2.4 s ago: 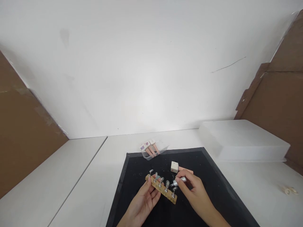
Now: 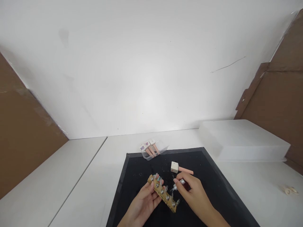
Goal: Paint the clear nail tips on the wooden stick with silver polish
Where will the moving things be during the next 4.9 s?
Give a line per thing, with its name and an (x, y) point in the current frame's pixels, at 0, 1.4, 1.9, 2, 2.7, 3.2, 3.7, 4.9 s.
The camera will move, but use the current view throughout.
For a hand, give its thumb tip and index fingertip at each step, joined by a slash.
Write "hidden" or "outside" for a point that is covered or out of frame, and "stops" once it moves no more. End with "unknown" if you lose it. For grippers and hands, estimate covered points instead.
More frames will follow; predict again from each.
wooden stick with clear nail tips: (162, 193) (162, 194) (161, 195) (161, 194) (161, 194) (161, 193) (161, 194) (153, 180)
silver nail polish brush cap: (178, 185) (179, 184) (180, 181) (180, 182) (178, 185) (178, 182) (179, 182) (175, 191)
left hand: (154, 182)/(158, 176) (153, 180)/(158, 176) (153, 178)/(158, 176) (153, 179)/(158, 176) (153, 179)/(157, 175) (153, 179)/(156, 175) (153, 179)/(156, 175) (143, 177)/(144, 166)
right hand: (175, 179)/(177, 186) (176, 177)/(176, 186) (177, 175)/(179, 183) (178, 175)/(179, 184) (175, 180)/(175, 187) (176, 176)/(176, 184) (176, 176)/(177, 183) (170, 187)/(167, 181)

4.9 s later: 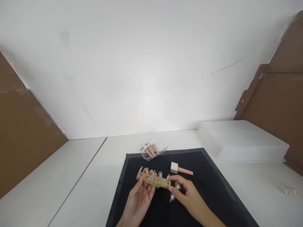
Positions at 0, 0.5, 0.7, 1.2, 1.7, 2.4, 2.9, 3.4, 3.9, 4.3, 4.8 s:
wooden stick with clear nail tips: (153, 180) (153, 183) (153, 184) (152, 184) (150, 185) (154, 189) (156, 191) stops
silver nail polish brush cap: (175, 192) (174, 193) (174, 193) (175, 190) (181, 177) (180, 181) (180, 181) (180, 179) (182, 177) (180, 181) (180, 180)
left hand: (143, 177)/(144, 166) (153, 183)/(155, 173) (157, 187)/(159, 180) (158, 186)/(158, 177) (158, 188)/(158, 179) (161, 194)/(162, 185) (163, 196)/(163, 186) (162, 196)/(163, 186) (162, 195)/(162, 185) (163, 194)/(163, 184) (163, 198)/(162, 185)
right hand: (170, 187)/(166, 182) (169, 187)/(165, 186) (169, 188)/(165, 184) (169, 186)/(169, 186) (177, 172)/(177, 177) (178, 174)/(176, 181) (176, 175)/(176, 182) (177, 174)/(177, 181) (179, 171)/(178, 177) (176, 175)/(176, 183) (177, 174)/(178, 182)

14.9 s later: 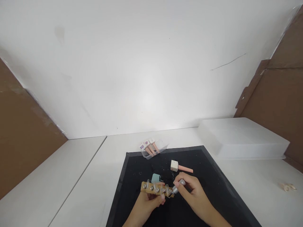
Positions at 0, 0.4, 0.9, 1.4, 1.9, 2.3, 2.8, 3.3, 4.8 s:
left hand: (164, 194)/(164, 184) (166, 198)/(166, 186) (164, 193)/(164, 186) (166, 197)/(165, 191) (167, 198)/(166, 192) (166, 201)/(165, 189) (166, 201)/(166, 188) (166, 199)/(166, 188) (166, 195)/(165, 192)

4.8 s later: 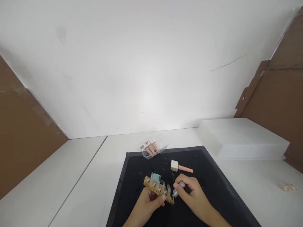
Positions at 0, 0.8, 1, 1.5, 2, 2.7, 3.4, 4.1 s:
silver nail polish brush cap: (178, 189) (178, 183) (179, 182) (179, 186) (177, 184) (178, 184) (179, 188) (180, 185)
left hand: (166, 195)/(165, 192) (166, 200)/(164, 189) stops
right hand: (174, 182)/(177, 193) (174, 178)/(174, 185) (176, 178)/(177, 186) (174, 181)/(177, 190) (174, 180)/(175, 188) (177, 181)/(176, 187) (180, 184)/(177, 194) (181, 181)/(178, 190)

